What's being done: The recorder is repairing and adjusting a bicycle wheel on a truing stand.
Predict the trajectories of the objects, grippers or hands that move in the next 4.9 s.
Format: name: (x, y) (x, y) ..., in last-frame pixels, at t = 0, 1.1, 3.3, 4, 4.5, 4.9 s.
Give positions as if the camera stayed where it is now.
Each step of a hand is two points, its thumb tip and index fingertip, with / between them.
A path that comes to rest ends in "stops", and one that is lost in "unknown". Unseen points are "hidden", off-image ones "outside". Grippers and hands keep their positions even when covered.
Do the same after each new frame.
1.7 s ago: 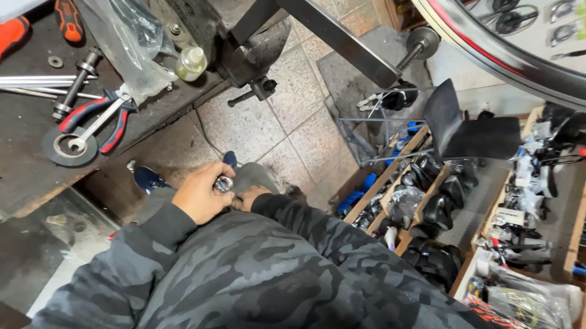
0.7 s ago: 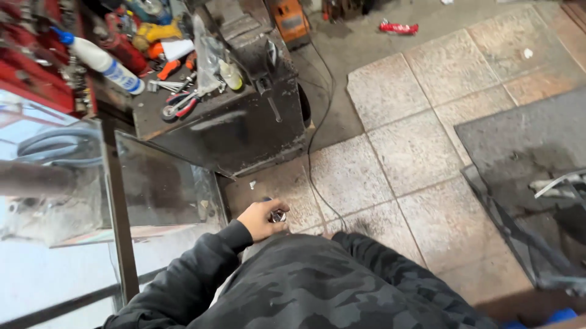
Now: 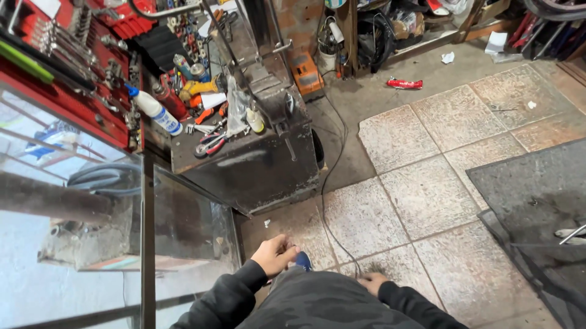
round metal spoke wrench: hidden (252, 81) hidden (296, 66) (303, 73) (298, 72)
left hand: (297, 249)/(289, 253) (267, 76)/(248, 75) (303, 91)/(301, 82) (311, 63)/(297, 57) (312, 77)/(304, 67) (311, 78)/(307, 67)
right hand: (357, 279)/(362, 277) (294, 122)/(290, 113) (310, 87)/(306, 77) (321, 81)/(319, 82) (320, 87)/(316, 77) (318, 96)/(316, 89)

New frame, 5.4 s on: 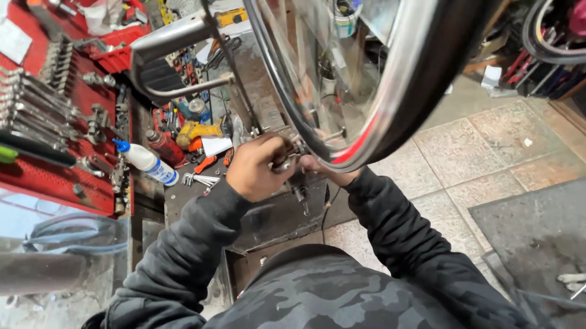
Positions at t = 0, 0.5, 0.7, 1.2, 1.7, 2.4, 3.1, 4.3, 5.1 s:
round metal spoke wrench: (285, 163) hidden hidden hidden hidden hidden (246, 180) (234, 200) (240, 200)
black-rimmed spoked bicycle wheel: (353, 64) (353, 64) (353, 64) (353, 64) (353, 64) (353, 64) (353, 64) (353, 64) (240, 69)
left hand: (295, 164)/(289, 153) (281, 162)/(286, 156) (285, 161)/(290, 147) (287, 158)/(288, 144) (281, 157)/(288, 150) (289, 174)/(287, 165) (261, 170)/(239, 180) (249, 191)/(252, 190) (256, 196)/(252, 189)
right hand: (301, 162)/(298, 144) (299, 162)/(297, 165) (298, 160)/(292, 158) (296, 162)/(289, 162) (297, 164)/(291, 160) (304, 166)/(297, 161) (326, 167)/(320, 156) (355, 187)/(356, 139) (318, 89)/(290, 73)

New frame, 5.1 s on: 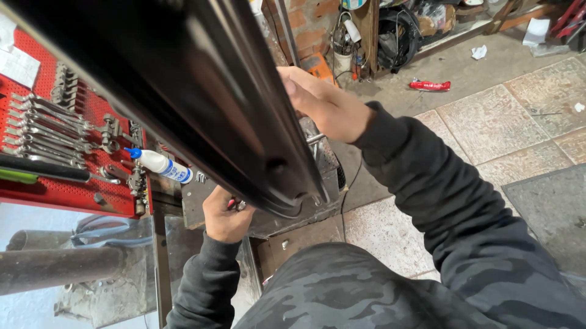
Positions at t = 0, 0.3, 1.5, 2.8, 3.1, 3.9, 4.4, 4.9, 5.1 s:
round metal spoke wrench: (238, 205) (235, 207) (230, 217) outside outside outside outside outside outside
black-rimmed spoked bicycle wheel: (192, 91) (186, 90) (187, 93) outside outside outside outside outside outside
left hand: (254, 198)/(249, 193) (253, 198)/(244, 197) (249, 208)/(246, 202) outside unknown
right hand: (289, 95)/(263, 77) (307, 87)/(286, 89) (296, 80)/(314, 122) (356, 58)/outside (365, 36)/outside (370, 44)/outside (370, 5)/outside outside outside

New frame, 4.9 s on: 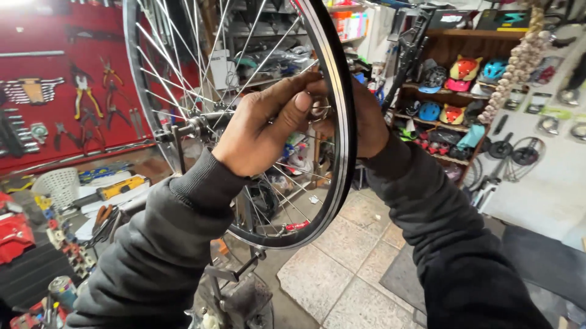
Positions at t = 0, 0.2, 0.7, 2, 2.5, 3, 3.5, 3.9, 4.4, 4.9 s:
round metal spoke wrench: (317, 108) (313, 103) (311, 94) (305, 56) (312, 50) (252, 101) (190, 154) outside hidden hidden
black-rimmed spoked bicycle wheel: (238, 111) (242, 113) (246, 112) (257, 116) (254, 121) (268, 133) (281, 167) (296, 202) (224, 253) (161, 260)
left hand: (305, 97)/(317, 72) (302, 99)/(320, 66) (319, 116)/(305, 105) (319, 61)/(310, 39) (308, 65)/(309, 46) (280, 38)/(288, 53) (207, 183)/(182, 166) outside outside outside
right hand: (316, 122)/(313, 80) (302, 118)/(311, 79) (361, 111)/(329, 103) (336, 167)/(324, 108) (331, 176)/(322, 114) (347, 200)/(330, 136) (380, 173)/(310, 182) (320, 237)/(281, 267) (276, 245)/(253, 254) (248, 246)/(236, 245)

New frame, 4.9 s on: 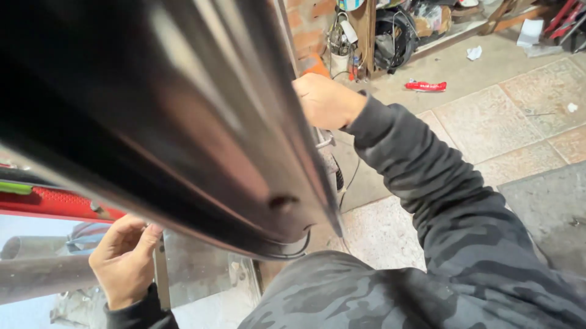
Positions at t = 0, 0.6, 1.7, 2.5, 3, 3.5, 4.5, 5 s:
round metal spoke wrench: hidden (259, 22) outside outside outside outside (173, 202) (188, 210)
black-rimmed spoked bicycle wheel: (183, 110) outside outside outside outside outside (360, 75) (301, 81)
left hand: (155, 226)/(144, 220) (282, 65)/(231, 22) outside outside unknown
right hand: (282, 114)/(274, 107) (327, 136)/outside (379, 50)/outside (376, 51)/outside (378, 48)/outside unknown

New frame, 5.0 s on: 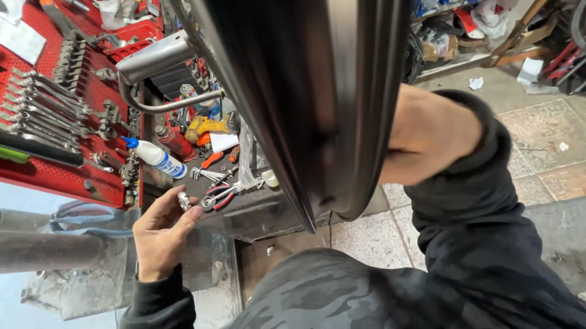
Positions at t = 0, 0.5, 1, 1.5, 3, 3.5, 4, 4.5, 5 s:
round metal spoke wrench: (184, 200) (183, 216) (189, 208) (197, 207) (203, 210) (209, 208) (307, 104) hidden hidden
black-rimmed spoked bicycle wheel: (307, 91) (315, 98) (327, 100) (301, 103) (312, 106) (367, 107) outside outside outside
left hand: (197, 210)/(183, 187) (196, 225)/(182, 203) (202, 218)/(188, 194) (209, 219)/(197, 194) (213, 221)/(202, 197) (219, 219)/(209, 195) (322, 135)/(316, 69) unknown
right hand: (348, 162)/(333, 157) (356, 177)/(347, 175) (440, 80)/(409, 70) (360, 110)/(347, 118) (369, 106)/(352, 104) (296, 104)/(290, 87) (488, 86)/(426, 47) outside outside

